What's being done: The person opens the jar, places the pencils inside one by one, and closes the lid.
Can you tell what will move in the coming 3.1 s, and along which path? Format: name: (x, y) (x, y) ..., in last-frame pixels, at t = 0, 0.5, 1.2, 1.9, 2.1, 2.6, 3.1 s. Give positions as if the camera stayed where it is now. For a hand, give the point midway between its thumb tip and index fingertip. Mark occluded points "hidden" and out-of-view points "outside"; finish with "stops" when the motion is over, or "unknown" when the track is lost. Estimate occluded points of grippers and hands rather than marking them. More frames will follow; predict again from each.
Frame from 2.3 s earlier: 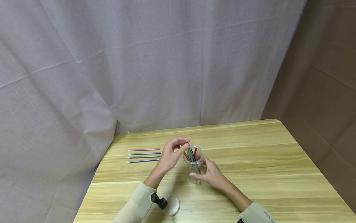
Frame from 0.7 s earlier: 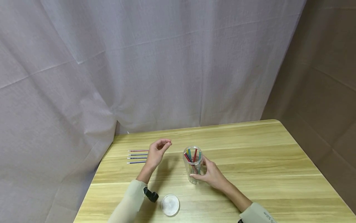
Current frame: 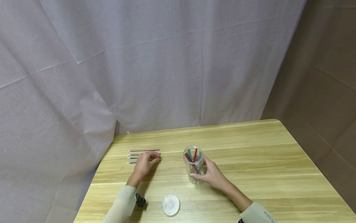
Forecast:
dark purple pencil: (135, 162) (144, 161) (144, 163) (150, 165) (154, 163) (164, 157) (169, 155)
left hand: (166, 157) (165, 158) (165, 158) (171, 158) (174, 155) (178, 148) (175, 141)

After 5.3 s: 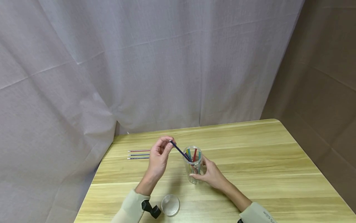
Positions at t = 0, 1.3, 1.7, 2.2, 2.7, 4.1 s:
dark purple pencil: (181, 152) (194, 166) (194, 166) (194, 166) (194, 166) hidden
black pencil: (144, 158) (144, 158) (144, 158) (144, 158) (144, 158) (157, 161)
left hand: (179, 141) (173, 151) (160, 147) (164, 153) (163, 155) (176, 155)

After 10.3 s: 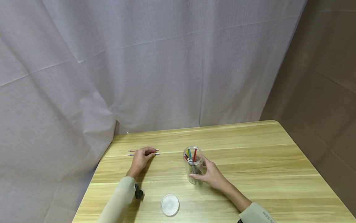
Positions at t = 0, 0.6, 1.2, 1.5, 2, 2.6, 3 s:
dark blue pencil: (144, 154) (146, 156) (153, 156) (158, 154) (164, 152) (169, 152) (169, 145)
left hand: (162, 151) (164, 153) (171, 152) (174, 150) (177, 146) (177, 141) (172, 134)

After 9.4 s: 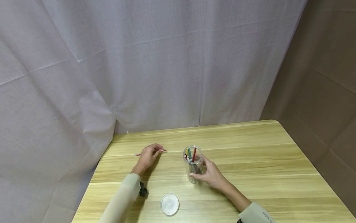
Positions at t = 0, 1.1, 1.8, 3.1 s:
reddish-brown pencil: (150, 152) (163, 149) (169, 149) (171, 143)
left hand: (168, 149) (175, 143) (174, 139) (169, 133)

